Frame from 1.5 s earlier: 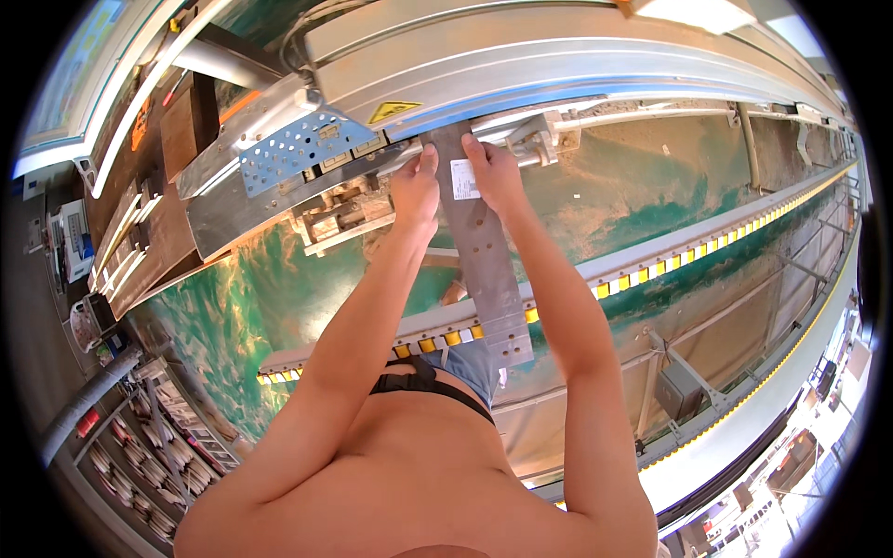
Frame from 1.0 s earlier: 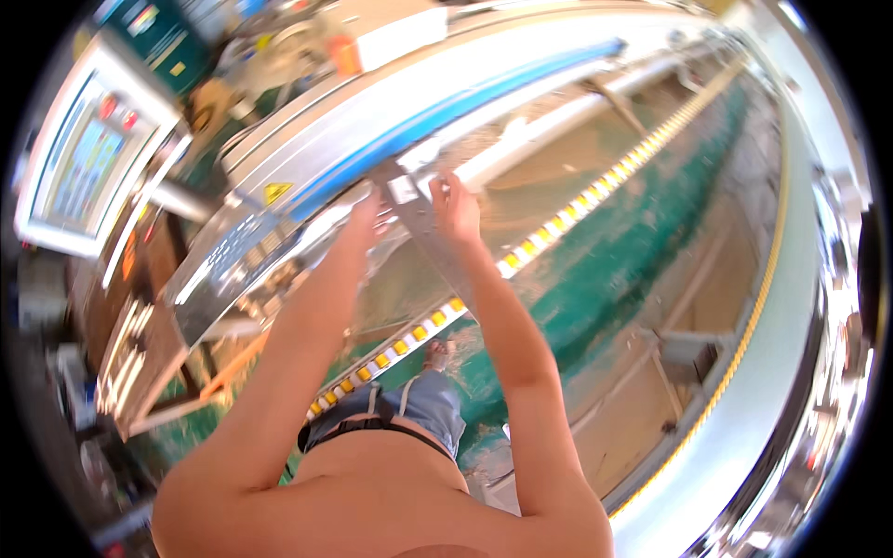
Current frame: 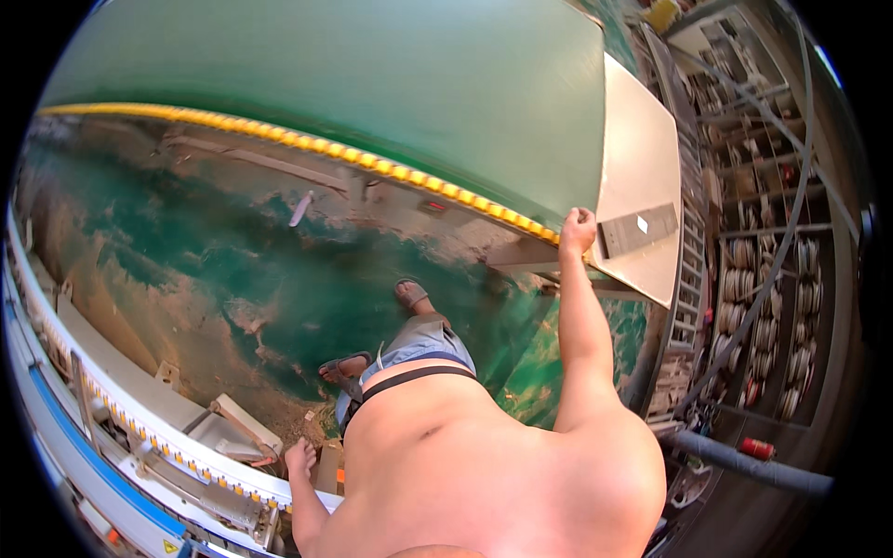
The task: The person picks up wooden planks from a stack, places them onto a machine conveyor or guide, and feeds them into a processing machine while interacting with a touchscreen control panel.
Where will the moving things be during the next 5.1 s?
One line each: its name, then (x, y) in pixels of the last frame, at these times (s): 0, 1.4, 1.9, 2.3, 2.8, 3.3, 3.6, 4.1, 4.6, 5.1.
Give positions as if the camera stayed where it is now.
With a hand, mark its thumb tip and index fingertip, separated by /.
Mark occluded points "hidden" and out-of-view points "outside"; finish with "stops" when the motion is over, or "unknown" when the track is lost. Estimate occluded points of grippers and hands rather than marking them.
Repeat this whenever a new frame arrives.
wide brown plank with white label: (638, 230) (211, 454) (252, 551) (244, 536) (217, 526) (171, 492) (157, 464) (124, 484) stops
left hand: (306, 437)/(310, 443) (206, 426)/(212, 411) (255, 515)/(253, 506) (250, 515)/(254, 503) (244, 511)/(248, 499) (210, 491)/(213, 479) (189, 479)/(194, 468) (210, 474)/(205, 457) (321, 542)/(321, 542) (442, 541)/(445, 546)
right hand: (576, 209)/(580, 212) (312, 347)/(263, 344) (265, 455)/(231, 469) (220, 484)/(215, 464) (206, 479)/(217, 454) (174, 454)/(186, 433) (154, 449)/(162, 428) (208, 502)/(207, 501) (334, 534)/(336, 531) (346, 516)/(352, 510)

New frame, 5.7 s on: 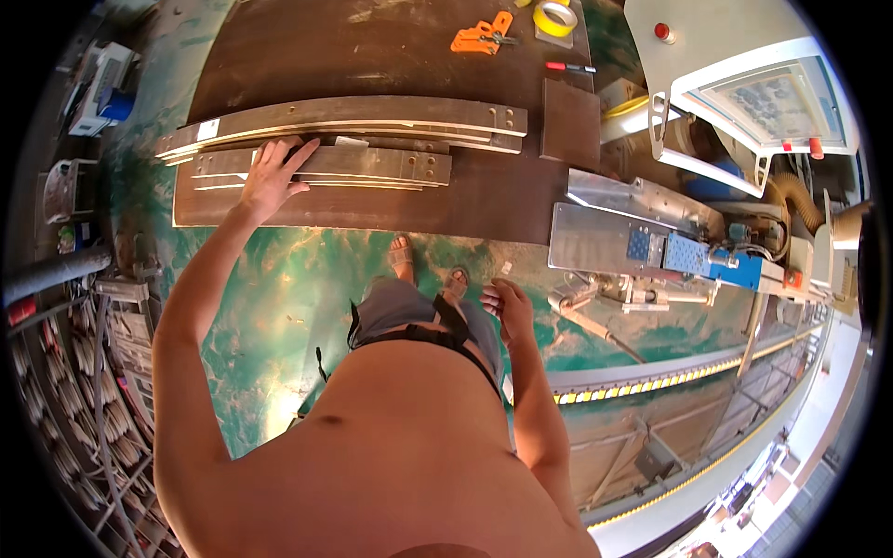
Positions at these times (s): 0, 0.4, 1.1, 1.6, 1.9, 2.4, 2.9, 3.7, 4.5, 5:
narrow brown plank with white label: (324, 165) (329, 170) (566, 220) (544, 212) (545, 212) (543, 209) (570, 215) stops
left hand: (305, 188)/(317, 140) (312, 190)/(319, 152) (545, 236)/(561, 206) (506, 130)/(517, 101) (508, 132)/(523, 104) (506, 132)/(521, 102) (446, 215)/(459, 185) (440, 207)/(452, 176) (445, 211)/(456, 184) (447, 212)/(458, 184)
right hand: (499, 284)/(491, 280) (479, 263)/(473, 261) (598, 262)/(601, 252) (595, 234)/(619, 242) (596, 235)/(620, 241) (592, 234)/(616, 241) (582, 231)/(609, 241) (584, 230)/(605, 237) (732, 135)/(744, 117) (737, 97)/(760, 91)

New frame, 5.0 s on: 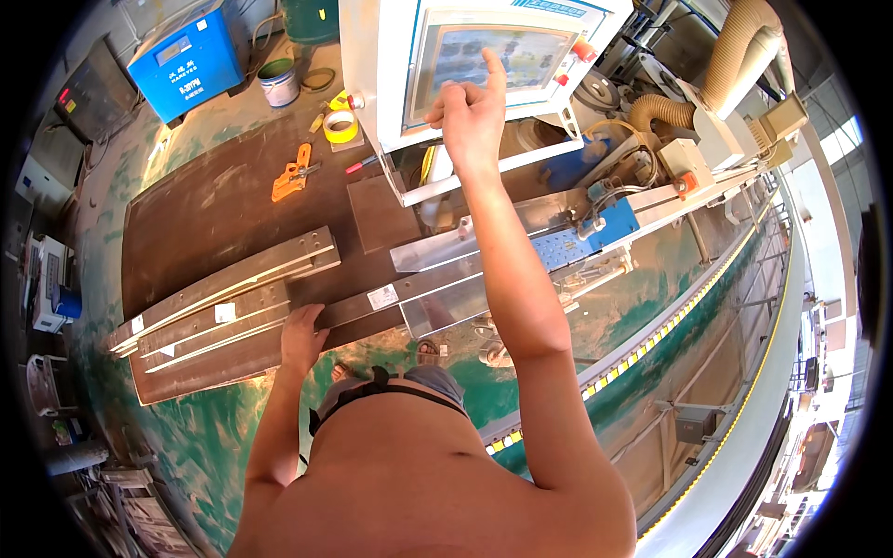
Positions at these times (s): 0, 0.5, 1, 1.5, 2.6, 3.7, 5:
narrow brown plank with white label: (419, 285) (414, 287) (418, 288) (421, 284) (478, 266) hidden hidden
narrow brown plank with white label: (215, 317) (215, 317) (215, 317) (215, 317) (215, 317) (215, 317) (412, 295)
left hand: (327, 333)/(322, 307) (328, 336)/(324, 310) (332, 335)/(329, 308) (329, 332)/(324, 302) (386, 310)/(386, 277) (347, 325)/(341, 319) (313, 353)/(302, 326)
right hand: (451, 90)/(484, 59) (457, 181)/(455, 162) (476, 301)/(492, 288) (467, 290)/(498, 277) (531, 278)/(523, 264) (344, 270)/(342, 263) (484, 298)/(497, 284)

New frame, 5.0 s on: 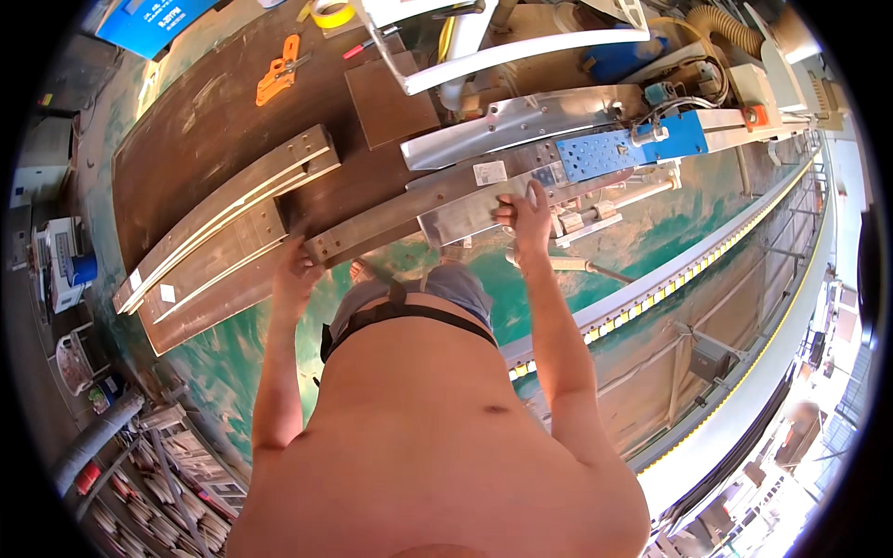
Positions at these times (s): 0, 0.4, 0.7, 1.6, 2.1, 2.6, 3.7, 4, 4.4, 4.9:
narrow brown plank with white label: (430, 197) (433, 185) (434, 184) (516, 159) (538, 153) (542, 148) hidden hidden hidden hidden
brown plank with drilled holes and label: (214, 257) (214, 257) (214, 257) (214, 257) (214, 257) (214, 257) (260, 276) (331, 252) (418, 214) (435, 194)
left hand: (320, 267)/(307, 238) (325, 249)/(312, 218) (323, 251)/(314, 218) (383, 220)/(382, 187) (452, 190)/(452, 153) (480, 179)/(479, 145) (203, 310)/(204, 308) (244, 293)/(243, 288) (311, 292)/(293, 269) (326, 270)/(305, 224)
right hand: (516, 197)/(531, 180) (497, 184)/(533, 172) (498, 184)/(535, 172) (560, 171)/(551, 163) (597, 172)/(598, 158) (467, 212)/(457, 201) (373, 253)/(362, 225) (473, 239)/(468, 209) (532, 214)/(536, 204) (495, 200)/(530, 190)

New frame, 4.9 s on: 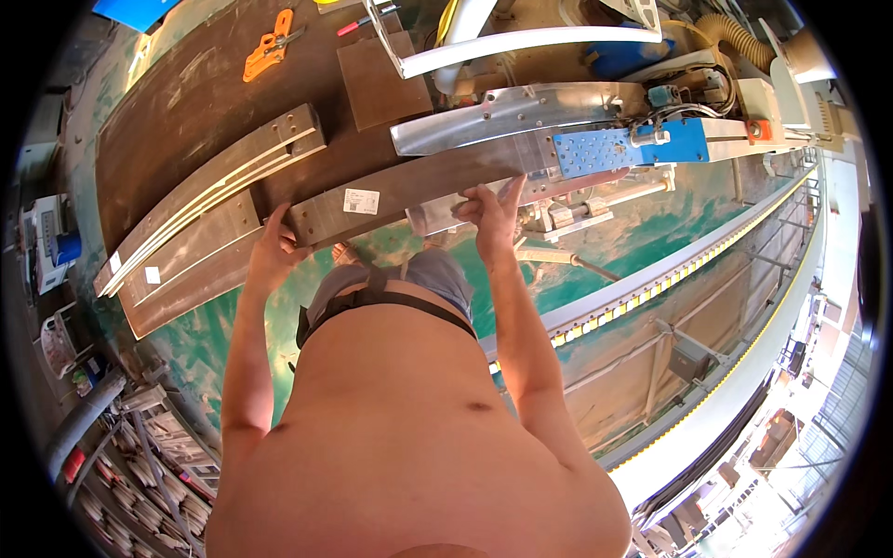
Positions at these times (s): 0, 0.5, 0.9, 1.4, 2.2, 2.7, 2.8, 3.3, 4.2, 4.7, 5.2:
brown plank with drilled holes and label: (423, 181) (425, 181) (455, 173) (524, 152) (505, 157) hidden hidden hidden hidden hidden hidden
brown plank with drilled holes and label: (188, 251) (188, 251) (188, 251) (188, 251) (188, 251) (181, 263) (181, 263) (240, 252) (392, 190) (435, 179) (440, 179)
left hand: (307, 254)/(288, 205) (299, 253)/(294, 203) (318, 245)/(315, 196) (395, 209)/(394, 162) (423, 201)/(423, 172) (252, 271)/(250, 265) (237, 278)/(236, 272) (188, 288)/(171, 282) (272, 248)/(261, 207) (320, 246)/(307, 197) (310, 248)/(301, 195)
right hand: (485, 191)/(521, 182) (484, 192)/(520, 183) (504, 185)/(539, 177) (571, 169)/(572, 156) (447, 205)/(442, 193) (278, 228)/(265, 204) (280, 225)/(264, 196) (367, 239)/(345, 194) (523, 198)/(544, 171) (474, 194)/(512, 182) (476, 194)/(519, 182)

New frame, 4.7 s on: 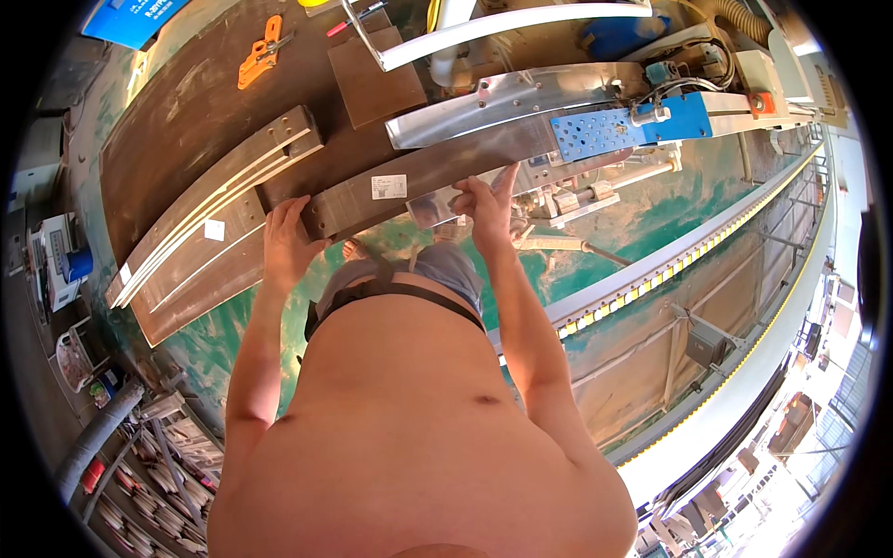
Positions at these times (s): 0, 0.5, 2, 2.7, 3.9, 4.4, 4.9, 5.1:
brown plank with drilled holes and label: (433, 170) (436, 172) (530, 138) hidden hidden hidden hidden hidden
brown plank with drilled holes and label: (199, 248) (199, 248) (199, 248) (207, 266) (417, 187) (425, 173) (443, 166) (472, 155)
left hand: (324, 245)/(308, 197) (315, 247)/(302, 196) (483, 176)/(490, 128) (306, 246)/(273, 222) (317, 259)/(304, 213) (317, 250)/(301, 202) (317, 249)/(311, 201) (340, 234)/(335, 189)
right hand: (475, 184)/(514, 170) (477, 184)/(521, 169) (535, 195)/(533, 180) (365, 245)/(373, 248) (491, 198)/(517, 175) (488, 178)/(526, 165) (494, 175)/(532, 165) (519, 164)/(543, 155)

